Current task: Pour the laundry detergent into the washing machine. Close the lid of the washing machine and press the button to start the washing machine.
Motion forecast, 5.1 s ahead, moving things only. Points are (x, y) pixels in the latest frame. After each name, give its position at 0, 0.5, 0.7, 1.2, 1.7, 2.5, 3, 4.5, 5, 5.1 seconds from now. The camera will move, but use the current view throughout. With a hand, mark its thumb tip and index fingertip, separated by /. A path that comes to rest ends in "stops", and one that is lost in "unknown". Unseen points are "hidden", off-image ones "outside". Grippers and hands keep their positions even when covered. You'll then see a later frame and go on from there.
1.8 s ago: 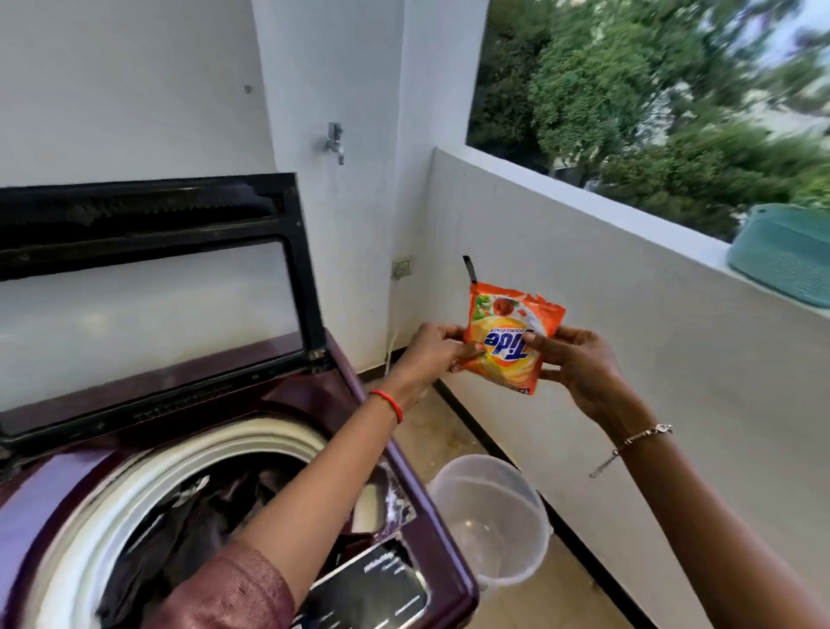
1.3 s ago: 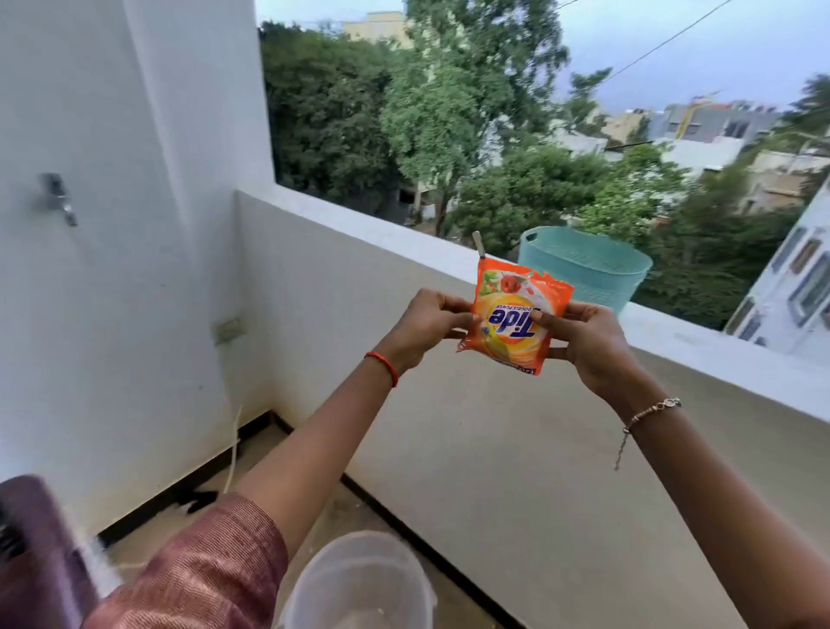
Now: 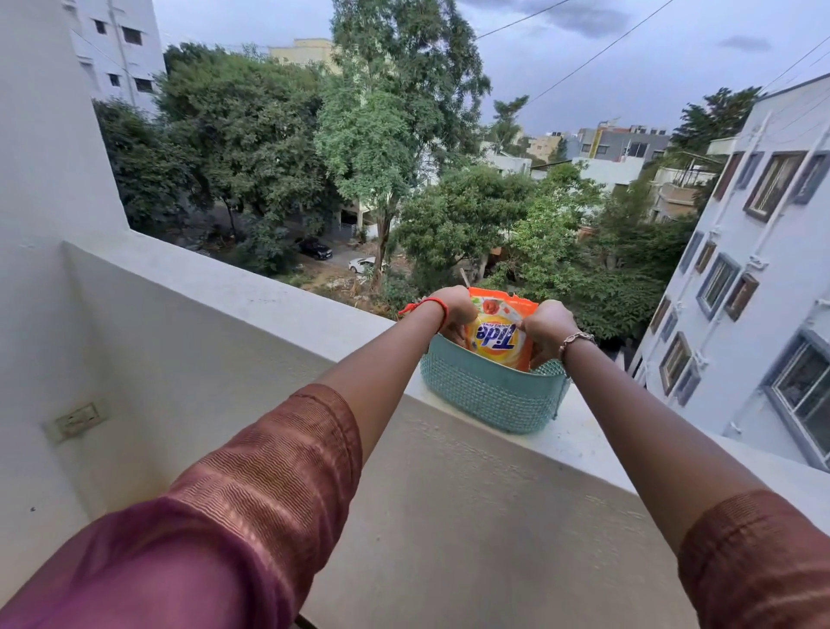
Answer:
orange Tide detergent packet: (497, 328) (477, 333) (477, 333) (477, 333) hidden hidden hidden hidden hidden hidden
left hand: (456, 315)/(463, 332) (407, 283)/(423, 290) (315, 323)/(330, 315) outside unknown
right hand: (524, 326)/(526, 332) (478, 287)/(482, 282) (377, 311)/(393, 318) outside unknown

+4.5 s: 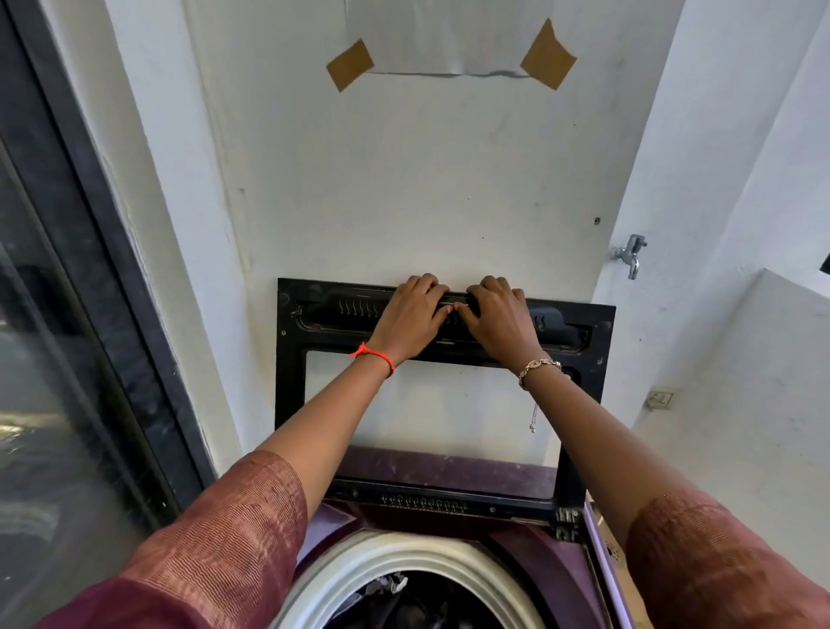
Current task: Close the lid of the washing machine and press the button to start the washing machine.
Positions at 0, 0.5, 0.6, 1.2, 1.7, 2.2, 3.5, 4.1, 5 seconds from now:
maroon washing machine lid with glass window: (437, 399) (435, 414) (435, 418) (437, 474) (441, 549) (425, 597) outside stops
left hand: (451, 301)/(446, 284) (448, 334)/(440, 307) (447, 352)/(441, 322) (428, 494)/(436, 442) outside/(427, 619) outside outside outside outside
right hand: (460, 300)/(472, 296) (457, 328)/(477, 311) (457, 344)/(476, 327) (458, 499)/(482, 454) outside/(479, 620) outside outside outside outside

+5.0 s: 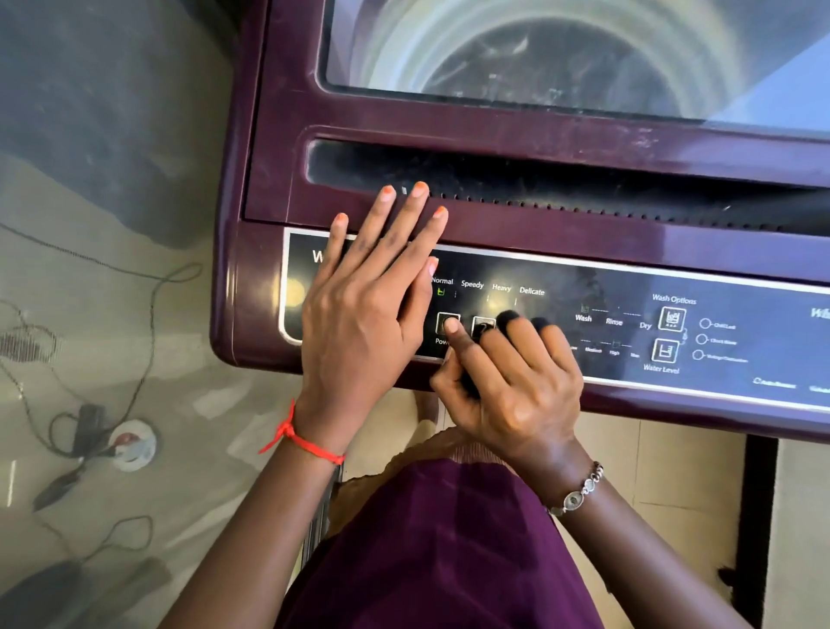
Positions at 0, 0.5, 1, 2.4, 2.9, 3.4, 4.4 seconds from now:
right hand: (458, 329)/(459, 321) (487, 324)/(480, 318) (509, 332)/(497, 319) (701, 323)/(662, 328) (706, 330)/(671, 371) (702, 326)/(666, 322) (519, 334)/(519, 338)

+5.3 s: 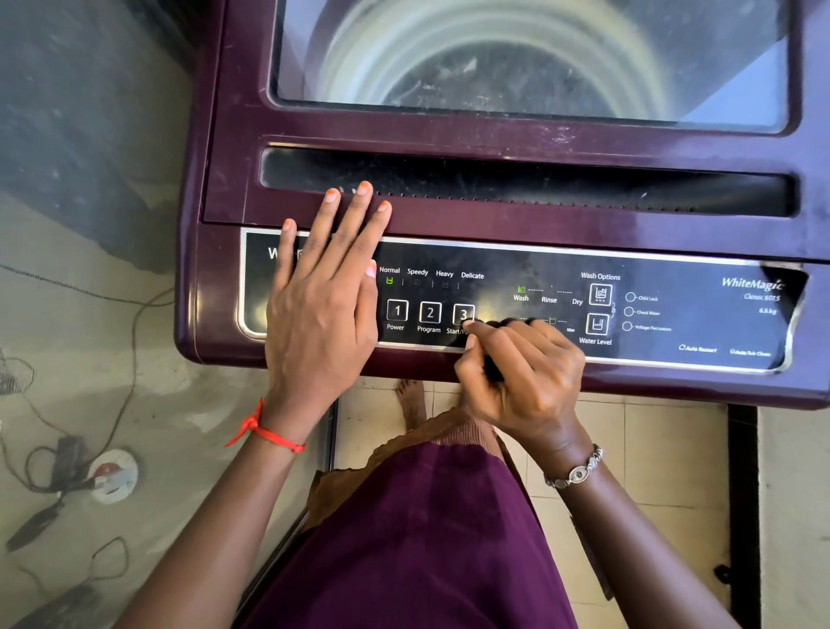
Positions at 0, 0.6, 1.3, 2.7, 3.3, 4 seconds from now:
right hand: (474, 316)/(472, 329) (472, 312)/(467, 310) (471, 307)/(465, 296) (476, 307)/(471, 300) (480, 319)/(480, 338) (567, 318)/(530, 319)

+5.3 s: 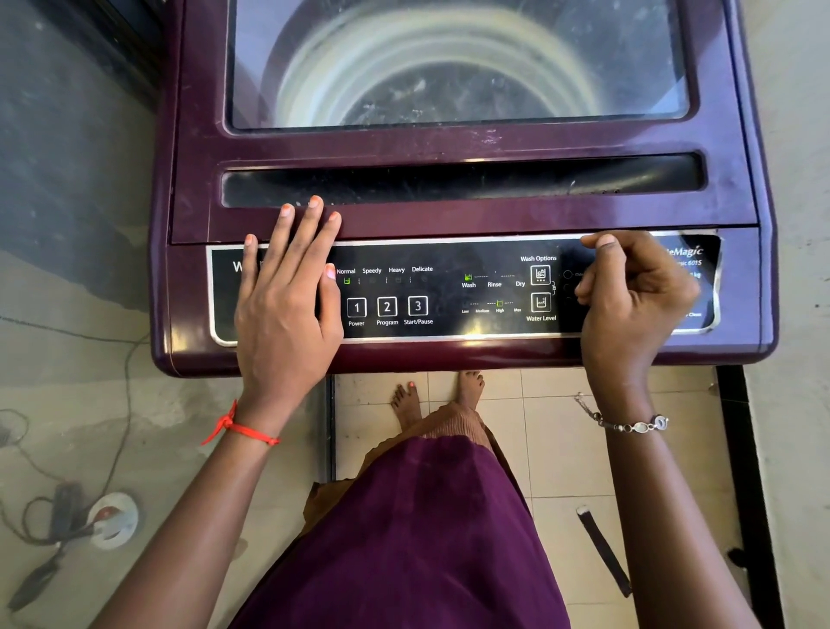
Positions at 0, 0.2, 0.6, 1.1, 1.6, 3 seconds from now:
left hand: (318, 263)/(326, 211) (318, 264)/(326, 211) (318, 265)/(326, 211) (319, 265)/(325, 211) (320, 266)/(325, 211) (373, 241)/(364, 182)
right hand: (612, 233)/(584, 244) (605, 237)/(576, 256) (604, 237)/(575, 257) (601, 236)/(574, 258) (599, 238)/(576, 270) (514, 226)/(525, 197)

